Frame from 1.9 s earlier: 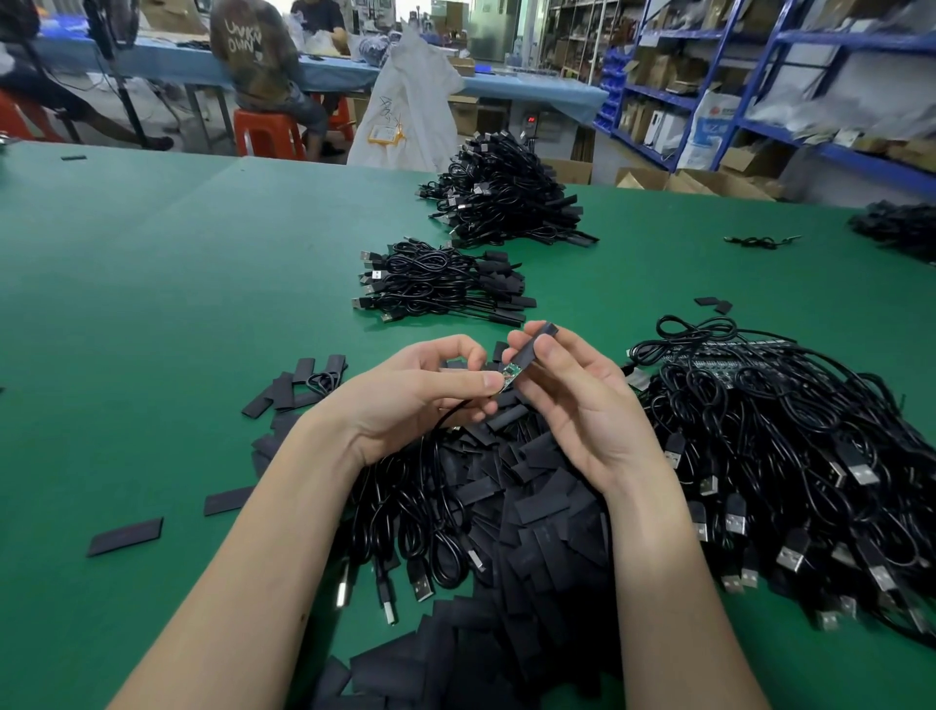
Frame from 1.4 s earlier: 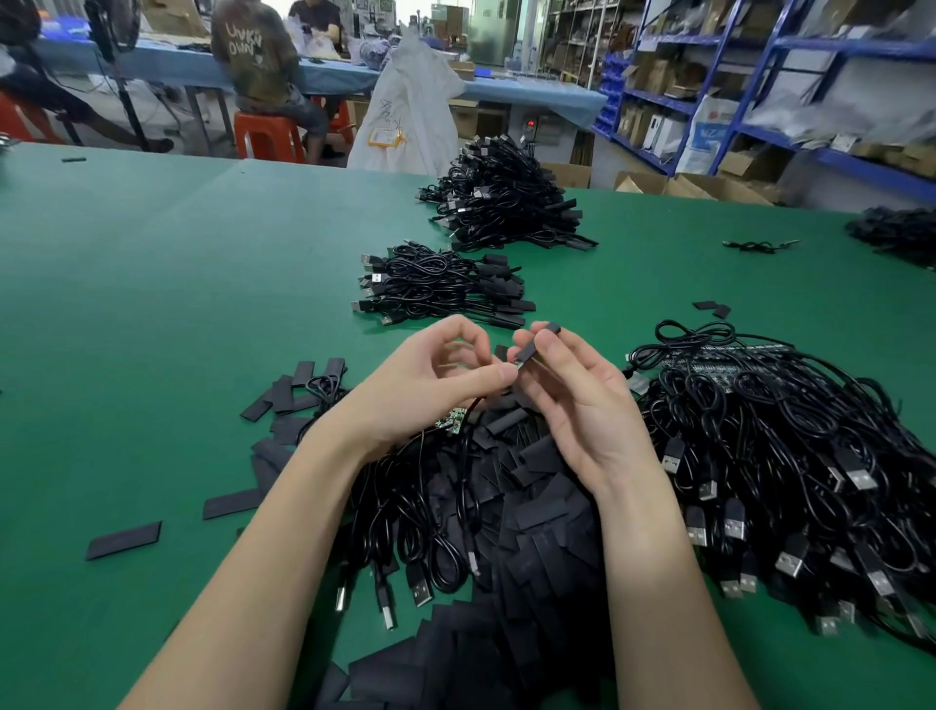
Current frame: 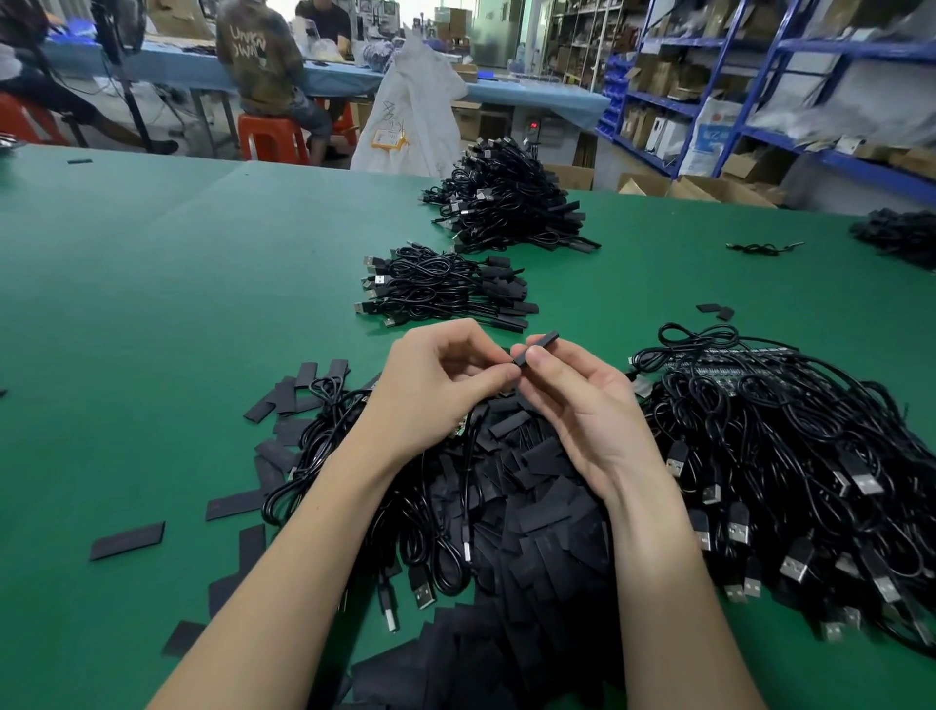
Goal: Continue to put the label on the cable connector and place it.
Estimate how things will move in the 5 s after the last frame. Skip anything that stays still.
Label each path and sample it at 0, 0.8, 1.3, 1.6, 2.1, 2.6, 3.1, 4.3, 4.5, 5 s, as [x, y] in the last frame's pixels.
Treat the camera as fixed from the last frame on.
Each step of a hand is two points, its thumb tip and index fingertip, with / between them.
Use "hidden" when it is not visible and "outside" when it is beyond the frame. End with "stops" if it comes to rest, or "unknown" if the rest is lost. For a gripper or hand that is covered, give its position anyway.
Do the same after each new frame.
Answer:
black USB cable with small circuit board: [468, 447] [465, 430] [448, 417] [469, 298] [453, 286] hidden hidden hidden hidden hidden
flat black sleeve label: [537, 347] [533, 340] [557, 288] [514, 265] hidden hidden hidden hidden hidden hidden
green circuit board strip with attached USB cables: [409, 505] [409, 505] [409, 505] [409, 505] [409, 505] [406, 491] [398, 494] [386, 510] [386, 510] [376, 493]
black USB cable with small circuit board: hidden hidden hidden hidden hidden hidden hidden [418, 515] [418, 515] [416, 481]
left hand: [515, 374]/[506, 371] [513, 364]/[507, 358] [505, 321]/[507, 328] [484, 259]/[493, 260] [478, 325]/[476, 326] [455, 397]/[447, 405] [443, 355]/[440, 358] [450, 319]/[425, 393] [452, 319]/[421, 393] [429, 297]/[435, 382]
right hand: [533, 351]/[525, 337] [529, 339]/[540, 312] [595, 321]/[597, 304] [606, 325]/[590, 315] [571, 335]/[554, 331] [479, 403]/[474, 401] [449, 382]/[455, 376] [447, 389]/[454, 387] [450, 388]/[456, 386] [457, 375]/[459, 369]

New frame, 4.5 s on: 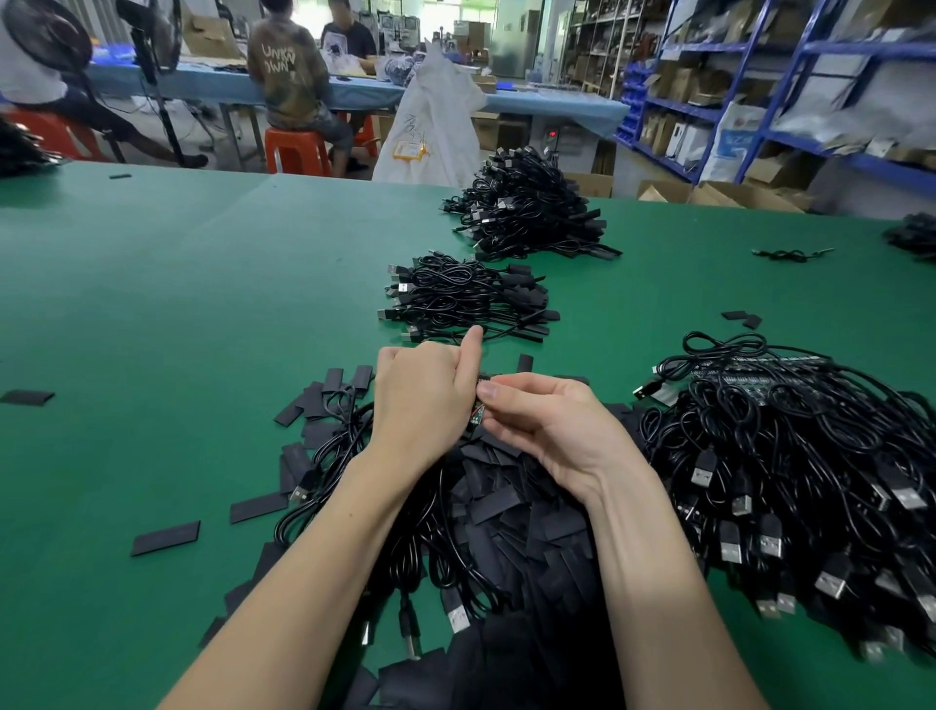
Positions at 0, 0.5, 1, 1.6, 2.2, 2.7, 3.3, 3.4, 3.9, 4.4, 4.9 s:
green circuit board strip with attached USB cables: [421, 512] [408, 496] [398, 484] [388, 492] [391, 495] [389, 489] [404, 502] stops
black USB cable with small circuit board: [443, 520] [442, 486] [464, 466] [484, 471] [499, 444] [490, 426] [513, 389] [516, 391] [469, 423] [455, 433] [453, 430]
left hand: [476, 327]/[446, 400] [454, 305]/[460, 389] [492, 361]/[462, 422] [494, 397]/[463, 444] [480, 442]/[482, 428] [477, 419]/[473, 410] [544, 344]/[539, 330] [555, 333]/[553, 326] [515, 353]/[515, 340] [486, 349]/[483, 340] [497, 351]/[495, 344]
right hand: [475, 394]/[482, 392] [483, 381]/[484, 376] [535, 348]/[542, 344] [541, 360]/[551, 363] [586, 326]/[589, 329] [591, 325]/[592, 327] [607, 290]/[613, 294] [596, 299]/[601, 302] [566, 322]/[562, 329] [538, 471]/[522, 446] [547, 368]/[556, 371]

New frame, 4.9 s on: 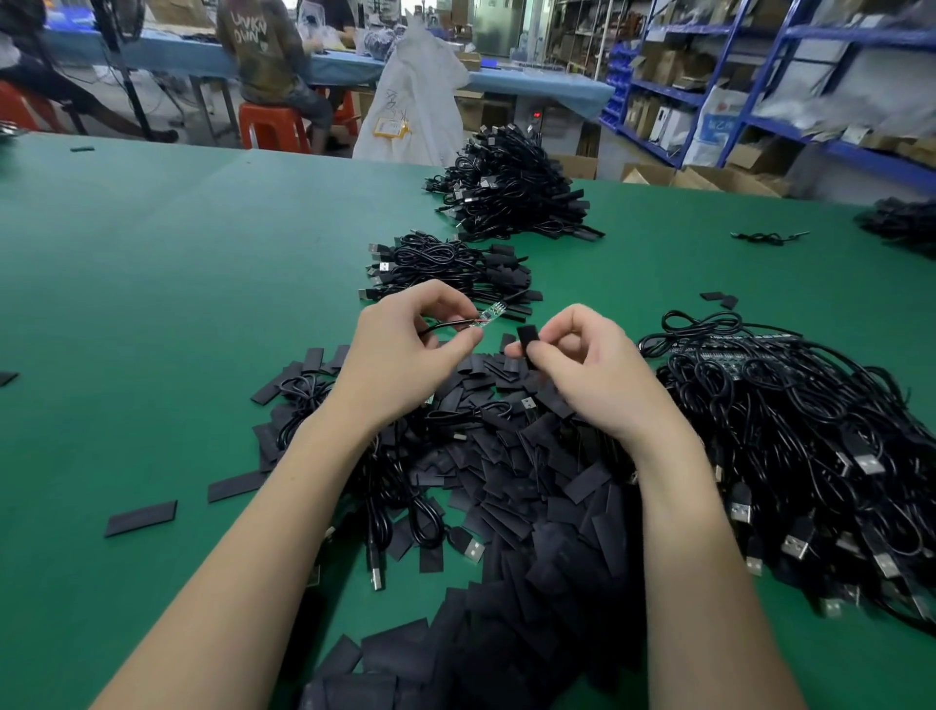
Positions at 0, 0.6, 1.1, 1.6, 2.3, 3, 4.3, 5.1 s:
black USB cable with small circuit board: [436, 407] [440, 404] [443, 405] [438, 403] [435, 404] [433, 401] [471, 378] [469, 290]
flat black sleeve label: [529, 343] [542, 322] [564, 296] [559, 295] [533, 303] [522, 298] [528, 293] hidden
left hand: [479, 328]/[478, 320] [488, 330]/[488, 321] [505, 335]/[503, 322] [503, 330]/[507, 319] [507, 326]/[505, 316] [502, 326]/[496, 313] [503, 315]/[502, 334] [482, 278]/[470, 255]
right hand: [529, 345]/[538, 348] [530, 338]/[542, 312] [563, 306]/[565, 287] [554, 300]/[558, 284] [526, 307]/[529, 293] [516, 302]/[532, 277] [520, 293]/[544, 264] [588, 304]/[565, 303]

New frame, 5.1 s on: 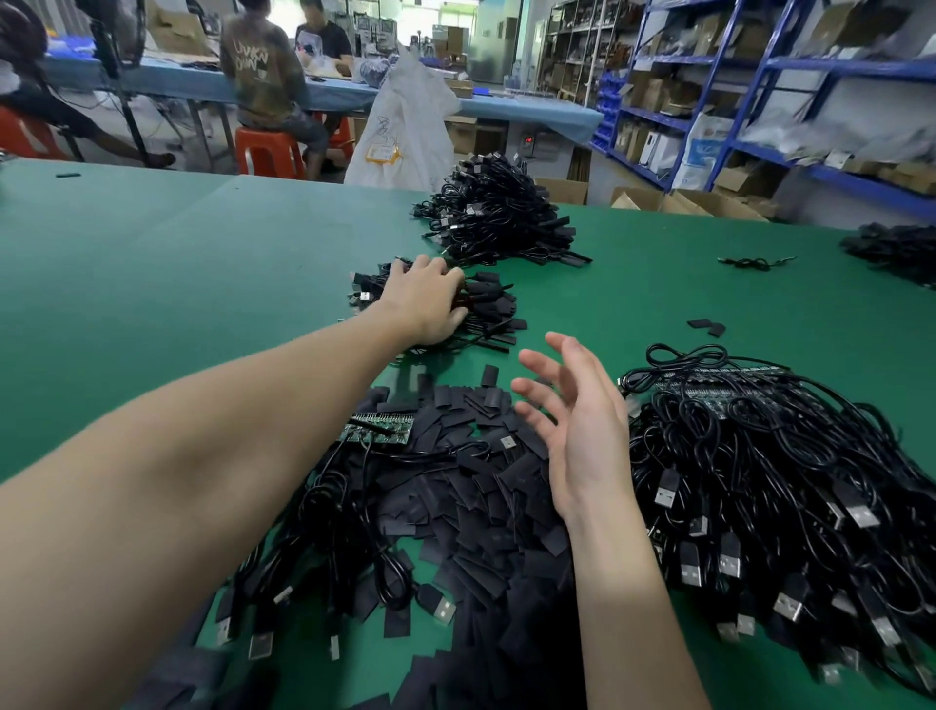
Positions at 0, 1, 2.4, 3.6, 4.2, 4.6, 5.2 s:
green circuit board strip with attached USB cables: [336, 498] [341, 536] [360, 519] stops
black USB cable with small circuit board: hidden [394, 489] [353, 436] [431, 396] [425, 374] [392, 355] [410, 373]
left hand: [463, 308]/[452, 283] [422, 331]/[395, 388] [414, 300]/[426, 362] [437, 411]/[419, 357] [474, 397]/[455, 348] [426, 373]/[419, 362] [471, 368]/[464, 363]
right hand: [565, 341]/[542, 338] [411, 390]/[420, 395] [435, 368]/[442, 360] [516, 338]/[484, 345] [507, 343]/[475, 335] [499, 376]/[481, 375] [461, 384]/[464, 380]

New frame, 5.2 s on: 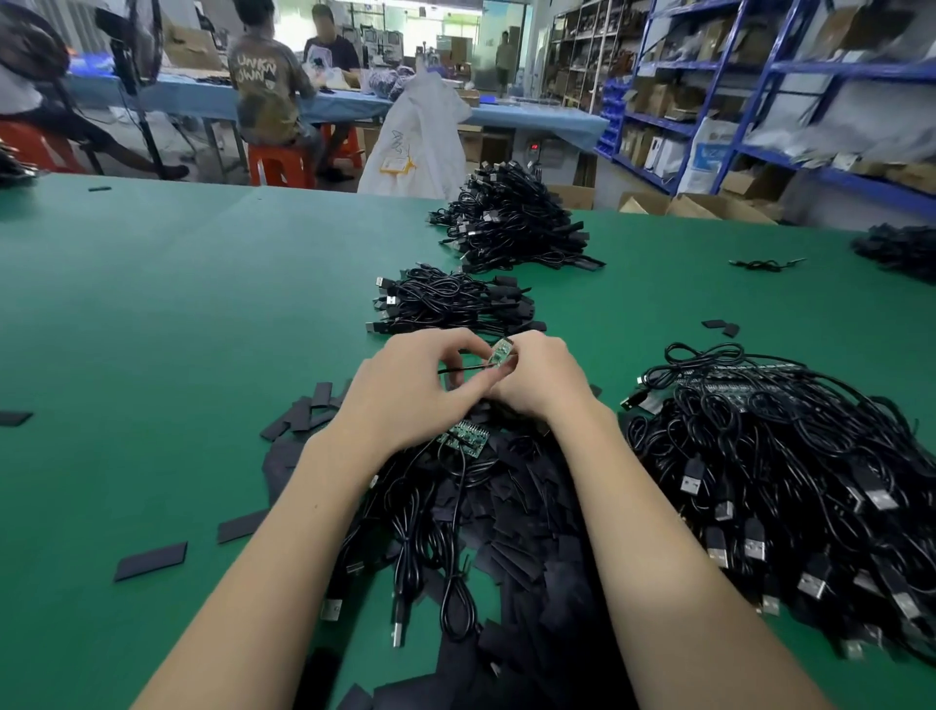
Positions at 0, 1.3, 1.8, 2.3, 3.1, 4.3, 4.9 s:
flat black sleeve label: hidden [550, 354] [551, 350] [533, 362] [537, 355] [530, 352] [521, 365]
left hand: [506, 365]/[496, 361] [498, 385]/[504, 382] [506, 384]/[512, 378] [507, 380]/[513, 373] [511, 375]/[509, 372] [508, 367]/[496, 372] [495, 370]/[498, 378]
right hand: [488, 382]/[492, 378] [549, 356]/[547, 341] [551, 356]/[548, 337] [529, 365]/[529, 351] [538, 357]/[530, 348] [529, 350]/[539, 331] [587, 334]/[575, 326]

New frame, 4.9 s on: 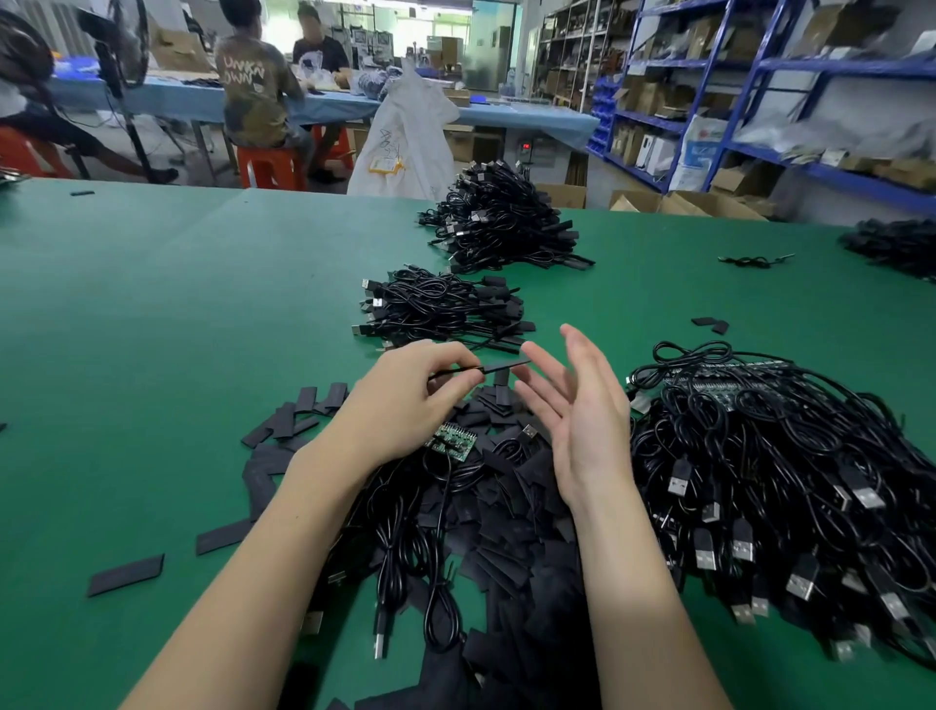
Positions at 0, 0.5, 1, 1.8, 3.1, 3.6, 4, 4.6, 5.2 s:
green circuit board strip with attached USB cables: [398, 512] [398, 512] [398, 512] [380, 500] [385, 504] [381, 502] [394, 497] [414, 485] [405, 483]
black USB cable with small circuit board: [442, 375] [461, 301] [451, 331] hidden hidden hidden hidden hidden hidden
black USB cable with small circuit board: hidden hidden hidden hidden [446, 516] [444, 513] [375, 468] [384, 463] [362, 463]
left hand: [480, 372]/[483, 380] [503, 241]/[496, 234] [483, 292]/[469, 255] [467, 381]/[451, 358] [470, 414]/[472, 401] [458, 399]/[461, 389] [442, 346]/[439, 359] [428, 379]/[431, 388] [413, 402]/[401, 404]
right hand: [572, 334]/[560, 326] [583, 338]/[554, 335] [568, 342]/[541, 343] [445, 429]/[458, 410] [480, 417]/[483, 404] [472, 408]/[472, 394] [460, 357]/[468, 341] [518, 334]/[518, 328] [494, 392]/[487, 370]

